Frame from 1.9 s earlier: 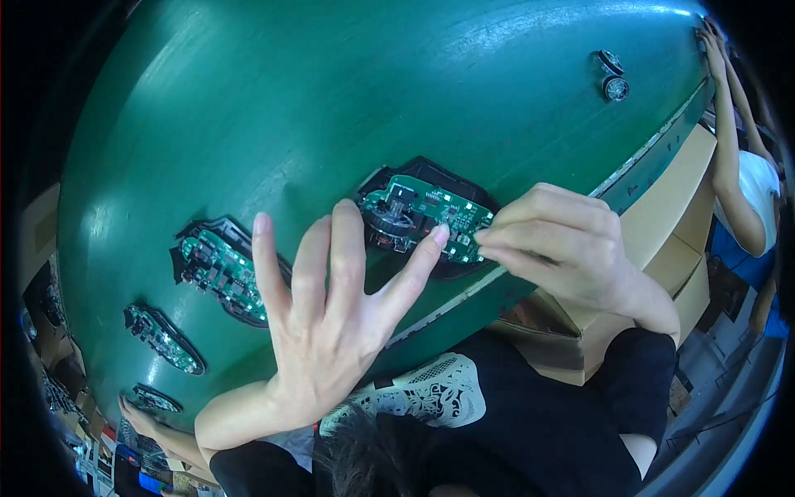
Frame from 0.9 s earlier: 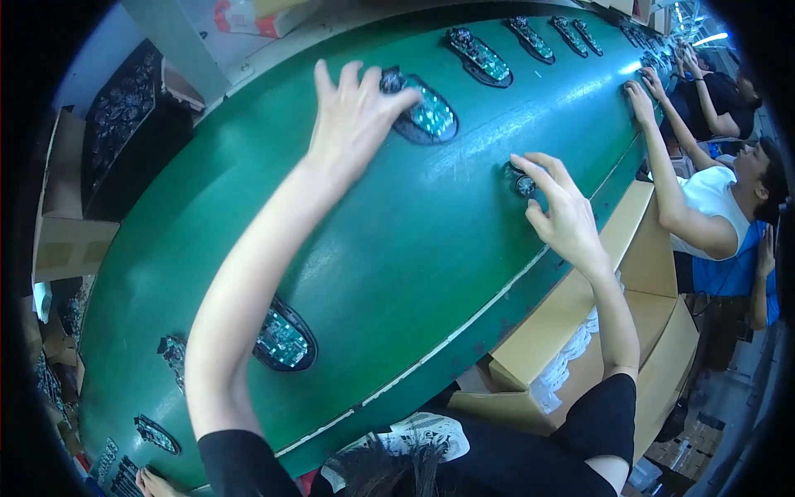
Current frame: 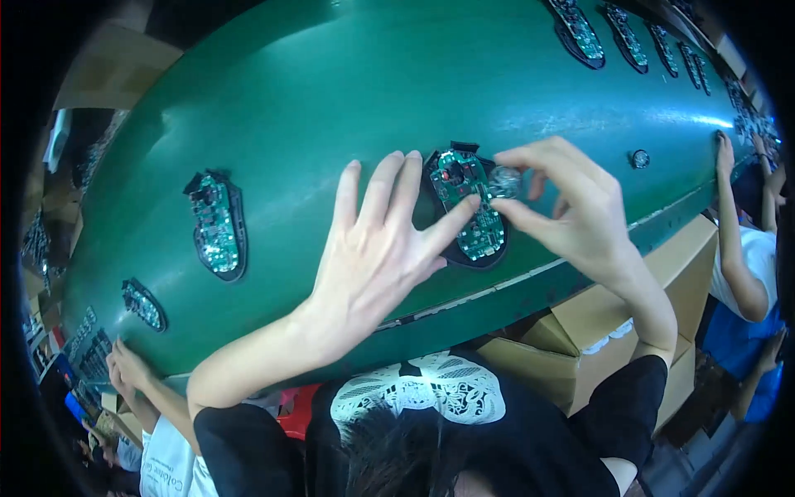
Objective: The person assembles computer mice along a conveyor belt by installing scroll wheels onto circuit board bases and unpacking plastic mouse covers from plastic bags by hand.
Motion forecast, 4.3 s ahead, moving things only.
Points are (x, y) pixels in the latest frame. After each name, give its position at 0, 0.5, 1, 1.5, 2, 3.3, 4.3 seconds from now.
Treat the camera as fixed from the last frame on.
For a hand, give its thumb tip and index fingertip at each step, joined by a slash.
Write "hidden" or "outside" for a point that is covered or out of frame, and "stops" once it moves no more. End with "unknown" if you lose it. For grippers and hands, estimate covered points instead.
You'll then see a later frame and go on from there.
black mouse base with green circuit board: (467, 206) (483, 204) (484, 196) (474, 199) (473, 197) (477, 185) (519, 7)
black and silver scroll wheel: (503, 183) (478, 175) (484, 174) (456, 200) (440, 218) (447, 214) hidden
black and silver scroll wheel: (640, 159) (640, 159) (640, 159) (640, 159) (640, 159) (640, 159) (668, 167)
left hand: (419, 248)/(466, 197) (428, 260)/(480, 216) (432, 255)/(481, 209) (411, 248)/(475, 219) (406, 254)/(472, 230) (405, 253)/(477, 227) (370, 24)/outside
right hand: (505, 202)/(503, 157) (493, 192)/(474, 151) (505, 201)/(483, 155) (541, 222)/(512, 186) (502, 254)/(509, 243) (510, 253)/(513, 242) (669, 178)/(674, 157)

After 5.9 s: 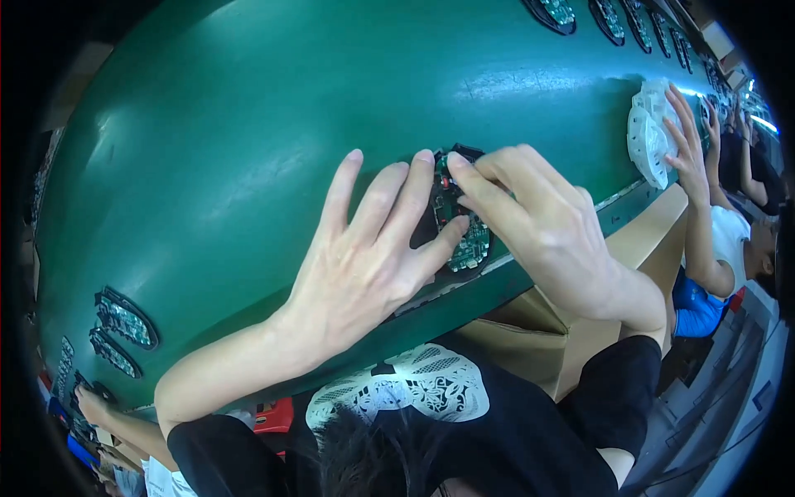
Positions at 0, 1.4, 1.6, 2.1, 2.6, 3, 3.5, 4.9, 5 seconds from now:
black mouse base with green circuit board: (460, 211) (443, 211) (446, 207) (455, 208) (437, 224) (456, 170) outside outside outside
black and silver scroll wheel: (461, 184) (413, 201) (423, 200) (434, 200) (407, 220) (440, 135) hidden hidden hidden
left hand: (416, 250)/(449, 219) (375, 257)/(435, 225) (381, 254)/(444, 222) (381, 246)/(455, 217) (364, 250)/(438, 228) (396, 178)/(471, 170) (225, 258)/(198, 205) (120, 323)/(99, 308) (147, 311)/(109, 292)
right hand: (483, 207)/(459, 161) (506, 223)/(494, 197) (494, 229)/(489, 210) (513, 229)/(503, 204) (495, 248)/(492, 229) (497, 232)/(501, 204) (515, 52)/(505, 16) unknown

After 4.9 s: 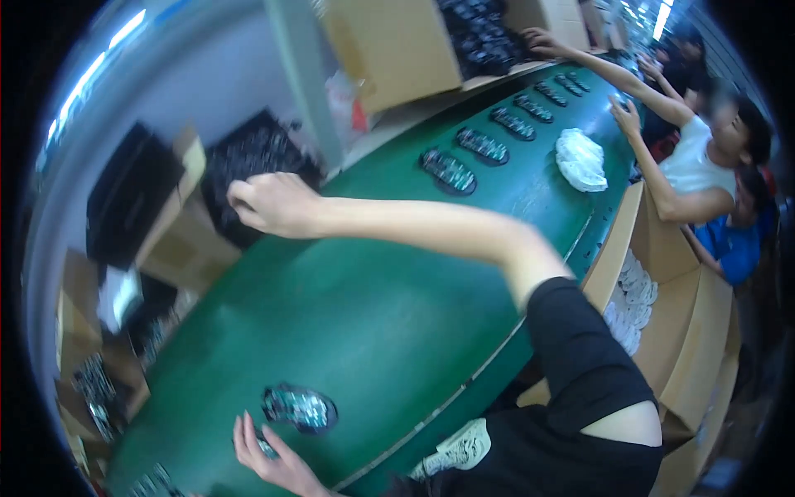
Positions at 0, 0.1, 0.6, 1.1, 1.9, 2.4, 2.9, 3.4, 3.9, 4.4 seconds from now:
black mouse base with green circuit board: (299, 408) (299, 408) (326, 380) (390, 373) (389, 369) (392, 369) (406, 366) (409, 363) stops
black and silver scroll wheel: hidden hidden (432, 333) (423, 324) (380, 359) (386, 363) (392, 367) stops
left hand: (265, 430)/(244, 416) (292, 422)/(260, 403) (351, 408)/(323, 371) (408, 417)/(397, 374) (398, 392)/(398, 377) (406, 396)/(397, 376) (419, 400)/(411, 374) stops
right hand: (246, 216)/(246, 204) (307, 316)/(302, 300) (446, 348)/(410, 313) (433, 335)/(411, 324) (402, 357)/(364, 351) (400, 356)/(367, 345) (444, 371)/(433, 363) (437, 373)/(430, 365) (438, 372)/(431, 365) (454, 368)/(439, 359)

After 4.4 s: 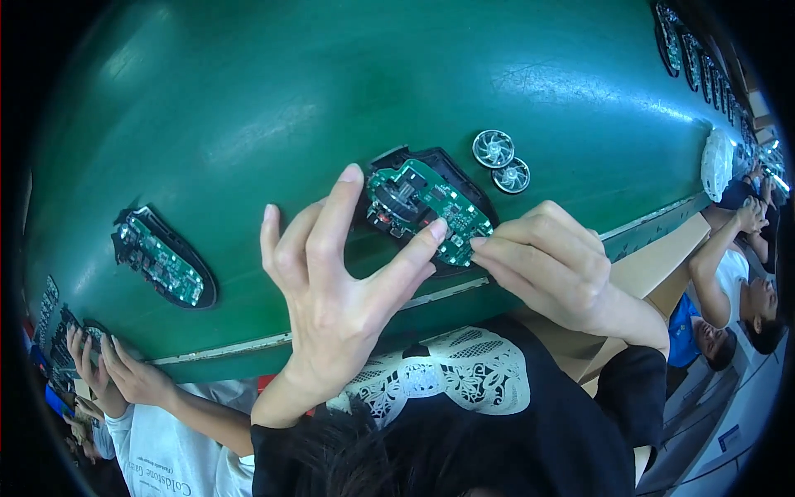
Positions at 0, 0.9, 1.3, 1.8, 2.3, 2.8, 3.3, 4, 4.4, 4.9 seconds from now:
black mouse base with green circuit board: (429, 207) (411, 13) (618, 4) (644, 16) stops
black mouse base with green circuit board: (165, 257) (165, 257) (165, 257) (173, 247) (407, 182) (422, 190) (432, 185) (433, 188) (425, 200) (436, 198)
black and silver scroll wheel: (396, 201) outside outside outside outside outside outside outside hidden hidden
black and silver scroll wheel: (511, 175) (513, 180) (528, 167) (546, 151) (485, 154) (447, 156) (410, 159) (418, 151) (398, 184) (416, 181)
black and silver scroll wheel: (493, 148) (502, 163) (507, 164) (524, 180) stops
left hand: (401, 270)/(426, 231) (361, 66)/(405, 9) outside (186, 287)/(133, 244) (400, 254)/(426, 193) (381, 268)/(406, 217) (382, 266)/(415, 215) (385, 255)/(427, 209) (389, 260)/(429, 221) (397, 255)/(440, 218)
right hand: (485, 255)/(483, 238) (534, 211)/(508, 171) (532, 212)/(500, 175) (555, 171)/(523, 129) (507, 166)/(481, 118) (454, 166)/(381, 137) (442, 172)/(399, 121) (510, 168)/(439, 121) (474, 252)/(484, 237) (469, 247)/(481, 236)

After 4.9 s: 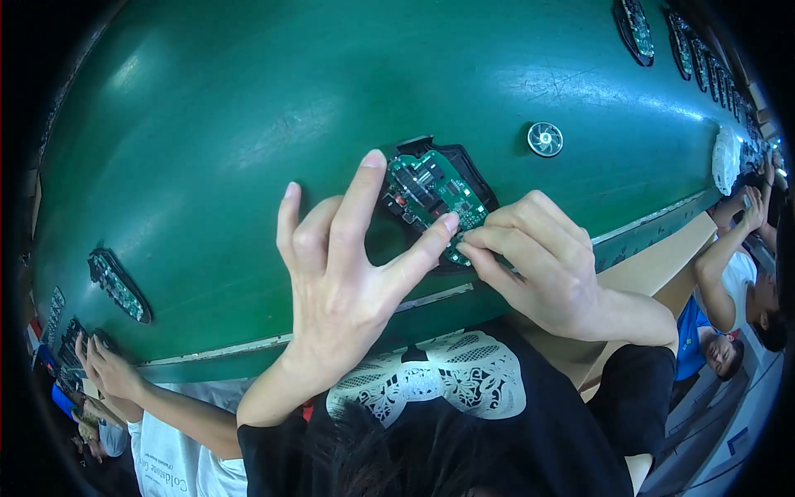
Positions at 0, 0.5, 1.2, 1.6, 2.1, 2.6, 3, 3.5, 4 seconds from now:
black mouse base with green circuit board: (437, 203) (449, 198) outside outside stops
black mouse base with green circuit board: (121, 286) (121, 286) (121, 286) (128, 237) (470, 152) (494, 170) (505, 171) (510, 174) (514, 176)
black and silver scroll wheel: (417, 188) (428, 182) outside hidden hidden hidden hidden hidden hidden
black and silver scroll wheel: (544, 139) (544, 139) (576, 113) (593, 170) (581, 187) (519, 138) (517, 143) (524, 146) (531, 149)
left hand: (403, 255)/(440, 221) (411, 253)/(451, 215) outside (130, 287)/(81, 279) (466, 250)/(504, 169) (443, 257)/(492, 199) (443, 247)/(494, 193) (445, 247)/(495, 196) (445, 246)/(508, 194)
right hand: (467, 247)/(477, 237) (491, 258)/(488, 234) (590, 163)/(577, 113) (593, 193)/(588, 132) (554, 214)/(559, 149) (547, 172)/(523, 140) (548, 180)/(518, 154) (541, 194)/(518, 155) (540, 178)/(537, 126)

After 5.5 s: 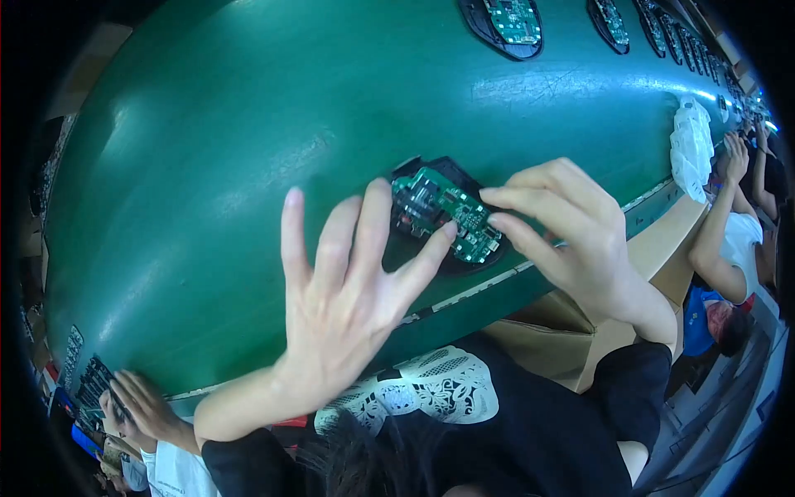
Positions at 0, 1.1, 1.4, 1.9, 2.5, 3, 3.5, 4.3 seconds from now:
black mouse base with green circuit board: (447, 212) (444, 224) (433, 232) (449, 222) (454, 9) (702, 378) stops
left hand: (391, 269)/(442, 230) (390, 263)/(453, 226) (390, 272)/(448, 240) (405, 263)/(461, 232) outside (605, 114)/(667, 97) (597, 169)/(640, 161) (598, 177)/(621, 170)
right hand: (503, 222)/(490, 192) (505, 240)/(514, 219) (500, 244)/(506, 229) (489, 236)/(506, 229) (649, 344)/(653, 337) (607, 413)/(607, 418) (583, 374)/(597, 380) (588, 388)/(597, 389)

